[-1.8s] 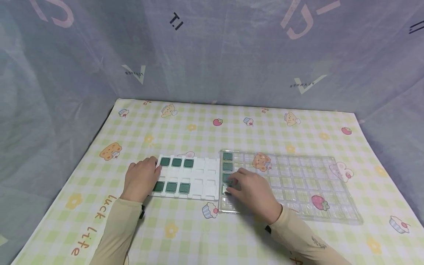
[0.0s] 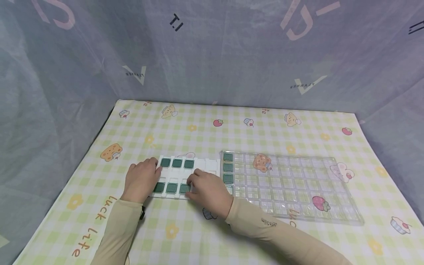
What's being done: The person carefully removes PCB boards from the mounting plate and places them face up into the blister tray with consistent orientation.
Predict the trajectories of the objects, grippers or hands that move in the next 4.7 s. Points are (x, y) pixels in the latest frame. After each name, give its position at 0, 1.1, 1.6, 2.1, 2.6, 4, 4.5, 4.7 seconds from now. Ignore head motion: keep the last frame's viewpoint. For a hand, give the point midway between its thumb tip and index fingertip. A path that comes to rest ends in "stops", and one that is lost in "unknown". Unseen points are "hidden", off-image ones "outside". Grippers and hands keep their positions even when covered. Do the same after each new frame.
small green square PCB: (185, 189) (185, 189) (185, 188) (187, 188) (196, 189) (222, 197) (227, 203) (227, 202)
right hand: (187, 191) (187, 190) (188, 190) (190, 190) (199, 191) (226, 200) (230, 205) (231, 205)

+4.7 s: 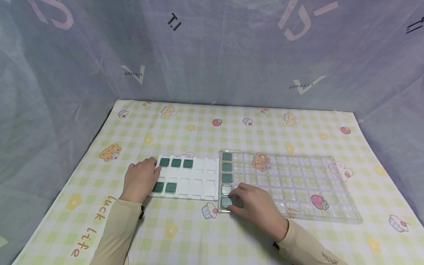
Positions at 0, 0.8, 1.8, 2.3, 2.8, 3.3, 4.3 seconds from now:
right hand: (230, 204) (231, 204) (231, 202) (228, 192) (213, 174) (196, 165) (190, 164)

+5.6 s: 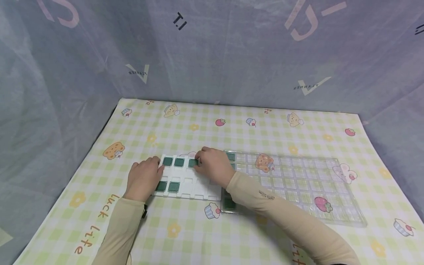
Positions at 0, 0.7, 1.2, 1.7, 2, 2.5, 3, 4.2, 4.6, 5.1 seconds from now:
small green square PCB: (193, 163) (202, 165) (215, 162) (227, 161) (234, 159) (241, 157) stops
right hand: (196, 163) (204, 166) (218, 163) (230, 161) (237, 160) (244, 158) (244, 159) (244, 158) (235, 158) (217, 164)

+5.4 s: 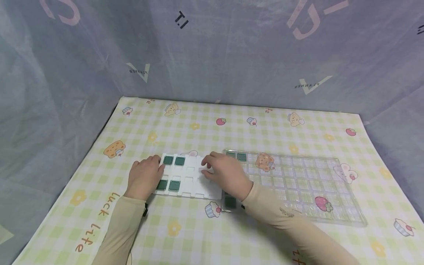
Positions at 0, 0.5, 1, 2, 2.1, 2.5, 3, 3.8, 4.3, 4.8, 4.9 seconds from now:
small green square PCB: (174, 185) (174, 185) (175, 185) (174, 186) (174, 185) (175, 186) (176, 185) (187, 179) (198, 174) (215, 169) (219, 168)
right hand: (203, 170) (180, 183) (179, 187) (180, 187) (180, 187) (180, 187) (180, 187) (191, 181) (202, 176) (219, 172) (222, 171)

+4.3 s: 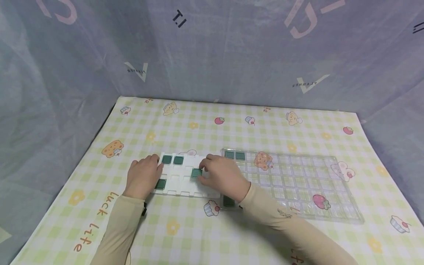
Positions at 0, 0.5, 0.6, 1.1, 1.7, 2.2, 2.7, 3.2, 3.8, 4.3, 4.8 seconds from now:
small green square PCB: (197, 173) (213, 168) (217, 167) (234, 165) (240, 165) (240, 165) (240, 166) (241, 166) hidden hidden (241, 166)
right hand: (201, 175) (217, 171) (221, 169) (238, 166) (244, 166) (244, 166) (244, 166) (244, 166) (232, 161) (205, 157) (184, 162)

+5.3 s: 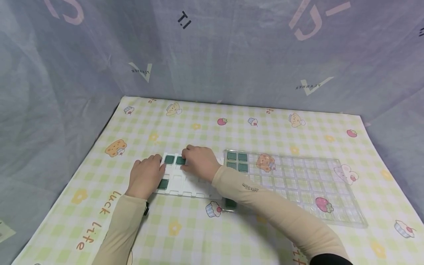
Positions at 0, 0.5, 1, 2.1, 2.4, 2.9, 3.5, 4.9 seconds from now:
small green square PCB: (182, 160) (181, 160) (181, 160) (183, 162) (185, 163) (189, 167) (198, 170) (236, 176)
right hand: (183, 164) (183, 163) (184, 162) (185, 163) (188, 164) (193, 168) (202, 172) (240, 178)

